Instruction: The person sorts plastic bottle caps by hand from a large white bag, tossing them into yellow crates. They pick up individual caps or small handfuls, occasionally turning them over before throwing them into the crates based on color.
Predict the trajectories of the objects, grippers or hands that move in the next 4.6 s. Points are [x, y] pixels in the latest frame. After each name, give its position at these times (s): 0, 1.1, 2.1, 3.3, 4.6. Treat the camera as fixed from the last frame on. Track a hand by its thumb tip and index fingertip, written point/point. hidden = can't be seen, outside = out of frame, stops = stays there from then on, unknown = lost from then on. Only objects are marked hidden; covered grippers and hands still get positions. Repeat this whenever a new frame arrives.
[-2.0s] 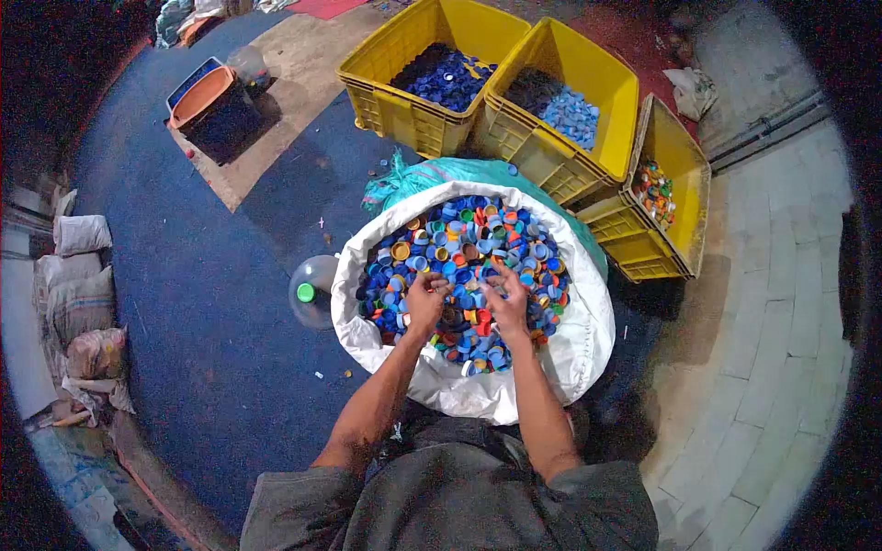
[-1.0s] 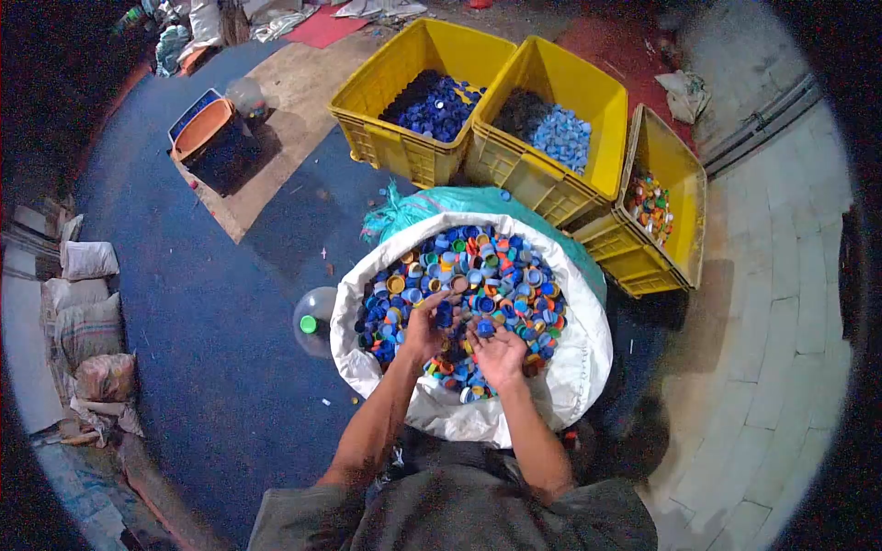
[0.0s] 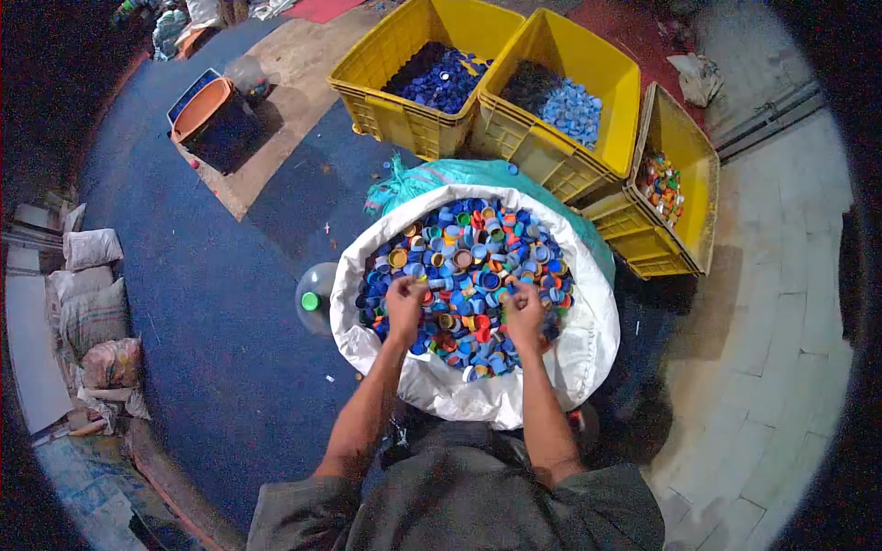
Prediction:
handful of dark blue caps: hidden hidden [409, 318] hidden [435, 162]
handful of dark blue caps: hidden hidden hidden [506, 335] [479, 180]
left hand: [424, 282]/[419, 276] [464, 318]/[454, 291] [405, 301]/[413, 302] [436, 276]/[417, 262] [423, 151]/[436, 159]
right hand: [507, 298]/[516, 283] [510, 293]/[516, 275] [479, 301]/[489, 291] [511, 323]/[503, 310] [511, 180]/[494, 171]

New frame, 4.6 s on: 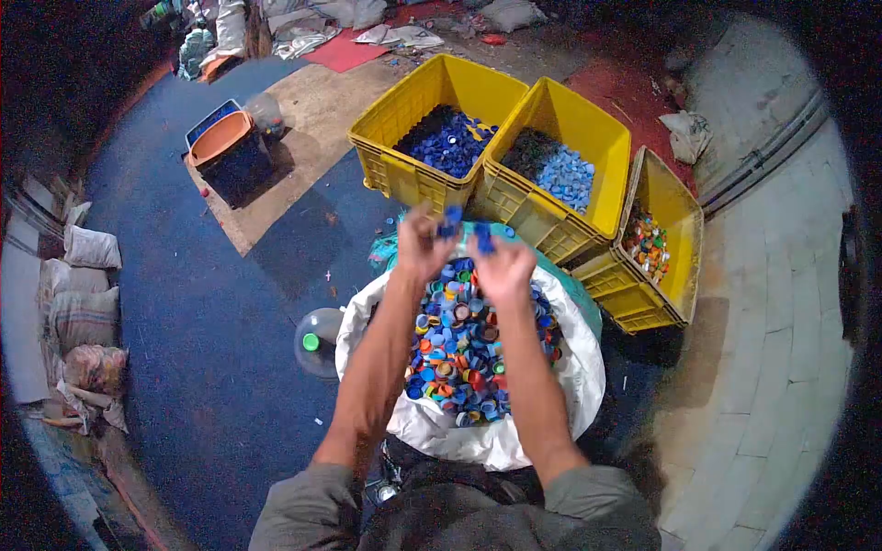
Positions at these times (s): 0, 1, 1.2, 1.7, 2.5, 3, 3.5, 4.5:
handful of gold caps: hidden hidden hidden [466, 375] [443, 369] [452, 371] [481, 381] hidden
left hand: [440, 211]/[450, 220] [396, 353]/[381, 343] [399, 343]/[381, 331] [408, 350]/[394, 331] [405, 344]/[396, 334] [389, 334]/[389, 336] [399, 314]/[383, 320] [395, 318]/[376, 318]
right hand: [512, 241]/[497, 233] [479, 366]/[484, 358] [476, 369]/[482, 359] [461, 380]/[466, 368] [445, 376]/[448, 357] [446, 375]/[453, 357] [491, 378]/[481, 366] [491, 370]/[492, 366]

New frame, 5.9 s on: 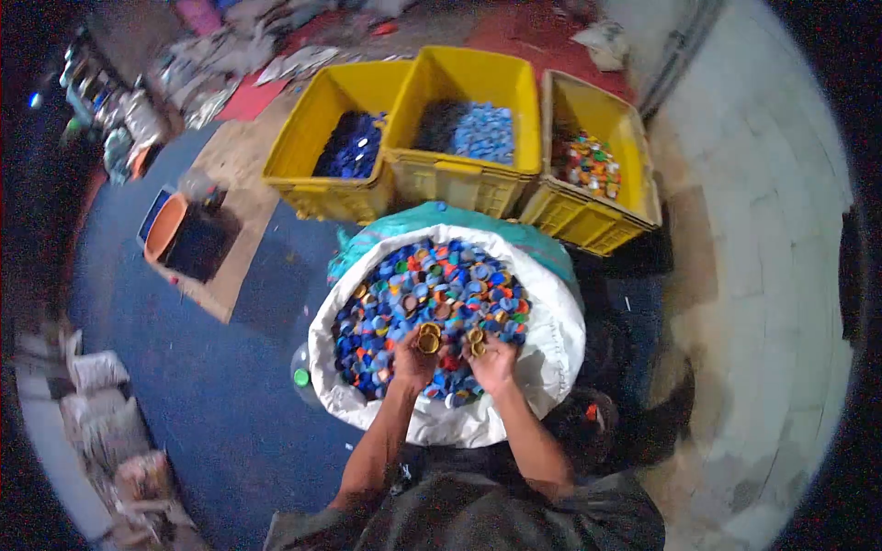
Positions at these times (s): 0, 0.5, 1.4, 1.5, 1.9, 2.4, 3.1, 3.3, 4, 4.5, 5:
handful of light blue caps: hidden hidden hidden hidden hidden [418, 334] [434, 358] [435, 357] [440, 352] [443, 349] [443, 360]
left hand: [419, 327]/[433, 326] [577, 153]/[591, 166] [382, 365]/[380, 363] [383, 370]/[380, 369] [396, 381]/[381, 374] [402, 378]/[382, 370] [399, 374]/[380, 364] [368, 375]/[369, 367] [350, 370]/[353, 373] [395, 339]/[375, 333] [391, 334]/[391, 332]
right hand: [489, 341]/[480, 329] [638, 222]/[627, 211] [438, 369]/[438, 355] [429, 365]/[429, 351] [409, 346]/[403, 324] [416, 340]/[417, 327] [440, 346]/[434, 344] [405, 352]/[410, 345] [374, 355]/[382, 336] [446, 334]/[432, 336] [446, 344]/[430, 345]

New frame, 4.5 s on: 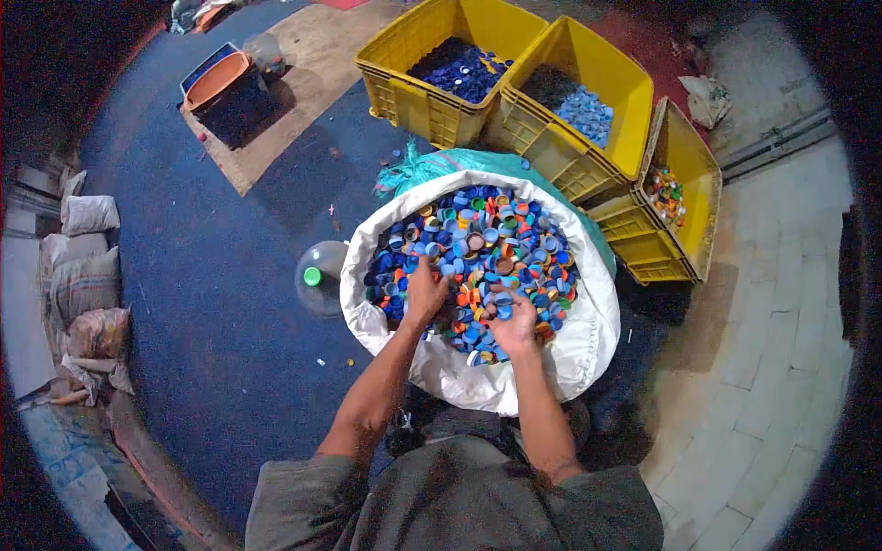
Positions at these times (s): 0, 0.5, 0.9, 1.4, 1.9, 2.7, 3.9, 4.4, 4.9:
handful of light blue caps: [503, 306] [497, 317] [502, 312] [541, 289] hidden hidden hidden hidden hidden
handful of light blue caps: hidden [448, 282] [441, 289] [503, 264] hidden hidden hidden hidden hidden
left hand: [451, 275]/[430, 260] [453, 268]/[449, 266] [442, 269]/[458, 270] [499, 234]/[518, 247] [503, 122]/[527, 146] [420, 297]/[419, 296] [450, 276]/[436, 256] [434, 269]/[426, 260] [401, 274]/[405, 274]
right hand: [513, 291]/[497, 288] [508, 301]/[490, 296] [517, 298]/[499, 290] [557, 287]/[547, 277] [641, 231]/[631, 222] [458, 273]/[472, 256] [480, 294]/[492, 278] [470, 292]/[478, 276] [461, 293]/[462, 275]

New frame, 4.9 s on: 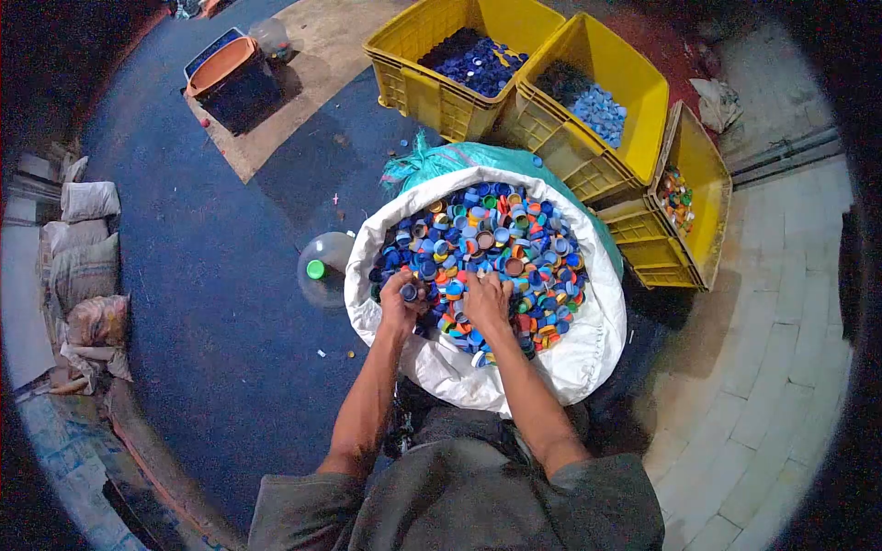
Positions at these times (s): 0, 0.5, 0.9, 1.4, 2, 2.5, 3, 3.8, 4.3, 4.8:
handful of pale blue caps: [409, 292] [413, 288] [416, 284] [419, 280] [416, 312] [417, 309] [468, 304] hidden hidden hidden
handful of pale blue caps: hidden hidden [505, 315] hidden hidden hidden [512, 290] hidden hidden hidden
left hand: [408, 273]/[413, 272] [436, 254]/[422, 244] [442, 248]/[430, 233] [419, 271]/[429, 262] [405, 298]/[420, 288] [409, 294]/[422, 288] [459, 287]/[478, 287] [603, 80]/[611, 105] [460, 262]/[456, 260] [433, 318]/[423, 305]
right hand: [469, 293]/[471, 275] [488, 291]/[493, 277] [517, 300]/[506, 305] [489, 257]/[487, 248] [464, 258]/[461, 220] [456, 248]/[459, 225] [522, 285]/[520, 270] [694, 179]/[689, 173] [544, 299]/[559, 286] [531, 285]/[544, 272]

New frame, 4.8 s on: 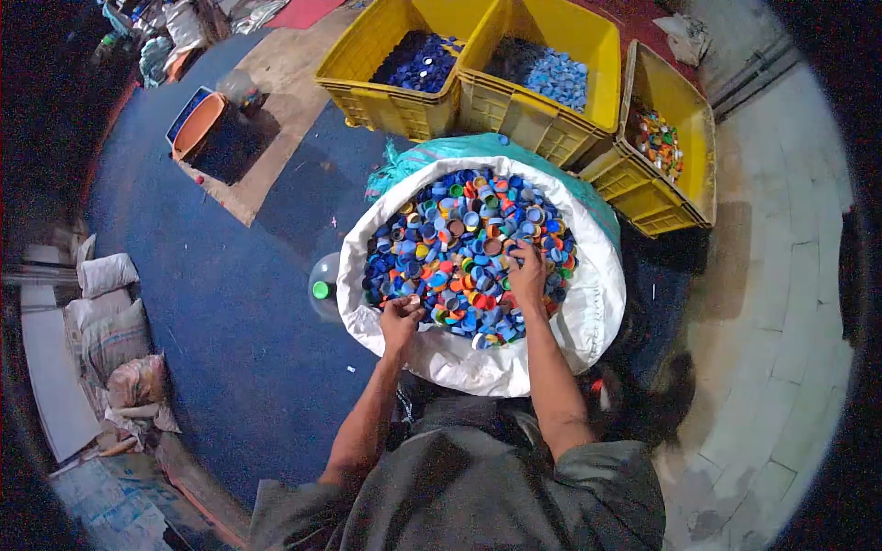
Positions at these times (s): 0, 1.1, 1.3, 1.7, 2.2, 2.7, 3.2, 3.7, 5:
handful of dark blue caps: hidden [503, 320] [487, 321] hidden hidden hidden hidden [465, 290] hidden
left hand: [421, 310]/[410, 300] [425, 321]/[412, 307] [420, 316]/[407, 304] [384, 309]/[392, 310] [394, 299]/[397, 295] [392, 284]/[399, 285] [401, 288]/[391, 288] [409, 260]/[389, 254] [336, 79]/[368, 71]
right hand: [508, 260]/[518, 244] [513, 301]/[508, 307] [478, 298]/[482, 300] [406, 281]/[413, 257] [408, 274]/[411, 248] [404, 287]/[405, 247] [425, 289]/[434, 255] [455, 287]/[466, 265] [487, 85]/[463, 84]

